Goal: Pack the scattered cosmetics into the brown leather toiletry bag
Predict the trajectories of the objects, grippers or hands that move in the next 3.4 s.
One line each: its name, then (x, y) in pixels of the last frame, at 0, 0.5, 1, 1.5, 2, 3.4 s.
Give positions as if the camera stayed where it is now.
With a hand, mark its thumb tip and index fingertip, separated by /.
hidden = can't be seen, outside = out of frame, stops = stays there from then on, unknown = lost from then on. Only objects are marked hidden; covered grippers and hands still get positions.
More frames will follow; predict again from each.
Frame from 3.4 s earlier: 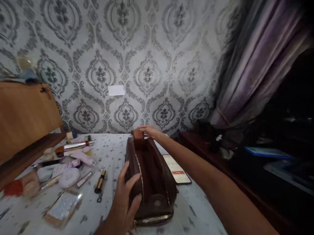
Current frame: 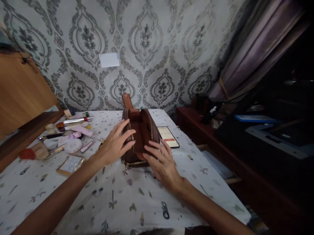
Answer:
silver cosmetic bottle with red end: (75, 121) (75, 121) (75, 121) (75, 121) (75, 121) (88, 121)
left hand: (133, 140)/(136, 133) (132, 139)/(135, 131) (115, 159)/(119, 148) (87, 143)/(90, 137) (97, 136)/(99, 134) (89, 122)/(87, 118)
right hand: (149, 157)/(141, 156) (150, 153)/(147, 147) (139, 162)/(132, 157) (104, 172)/(95, 166) (104, 169)/(97, 163) (106, 168)/(97, 167)

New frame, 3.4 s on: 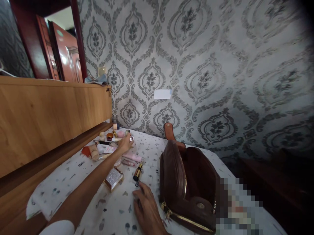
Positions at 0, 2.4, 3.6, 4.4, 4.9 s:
silver cosmetic bottle with red end: (132, 140) (140, 142) stops
left hand: (132, 141)/(131, 137) (116, 146)/(116, 146) (105, 164)/(109, 159) (89, 171)/(95, 168) (120, 168)/(119, 160)

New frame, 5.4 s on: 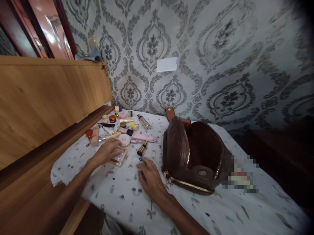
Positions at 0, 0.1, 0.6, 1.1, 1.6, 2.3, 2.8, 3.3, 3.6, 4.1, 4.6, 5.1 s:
square glittery gold compact: (119, 156) (119, 155) (120, 155) (122, 152) (124, 151) (121, 158) (121, 158) (121, 158) (121, 158) (121, 158) (122, 158) (136, 155)
left hand: (122, 150)/(123, 145) (120, 162)/(124, 148) (122, 163)/(123, 147) (124, 159)/(126, 147) (126, 155)/(128, 147) (128, 145)/(129, 138) (126, 143)/(126, 133) (122, 135)/(127, 130) (127, 145)/(127, 135) (125, 150)/(123, 145) (118, 165)/(125, 150) (134, 163)/(137, 144)
right hand: (141, 172)/(136, 167) (141, 172)/(136, 167) (141, 172)/(136, 167) (141, 172)/(136, 167) (141, 173)/(136, 167) (139, 175)/(136, 169) (141, 173)/(136, 168) (141, 172)/(137, 168) (141, 173)/(137, 168) (141, 173)/(136, 168) (140, 172)/(136, 168) (140, 164)/(139, 168)

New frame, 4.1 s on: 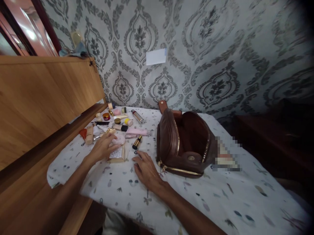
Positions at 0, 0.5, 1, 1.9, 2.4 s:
square glittery gold compact: (117, 153) (117, 154) (130, 149) (157, 148) (205, 119)
left hand: (120, 145)/(118, 140) (114, 160)/(120, 145) (129, 157)/(130, 138) (154, 155)/(152, 132) (154, 150)/(152, 131)
right hand: (137, 165)/(132, 161) (136, 165)/(132, 161) (133, 157)/(134, 160) (166, 158)/(163, 162) (213, 127)/(206, 132)

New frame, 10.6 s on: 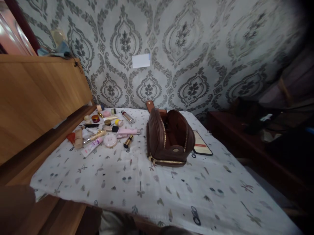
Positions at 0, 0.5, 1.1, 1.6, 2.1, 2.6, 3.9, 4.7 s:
round pink powder compact: (110, 140) (112, 141) (115, 142) (131, 151) (131, 153) (131, 155) (139, 160) (179, 127)

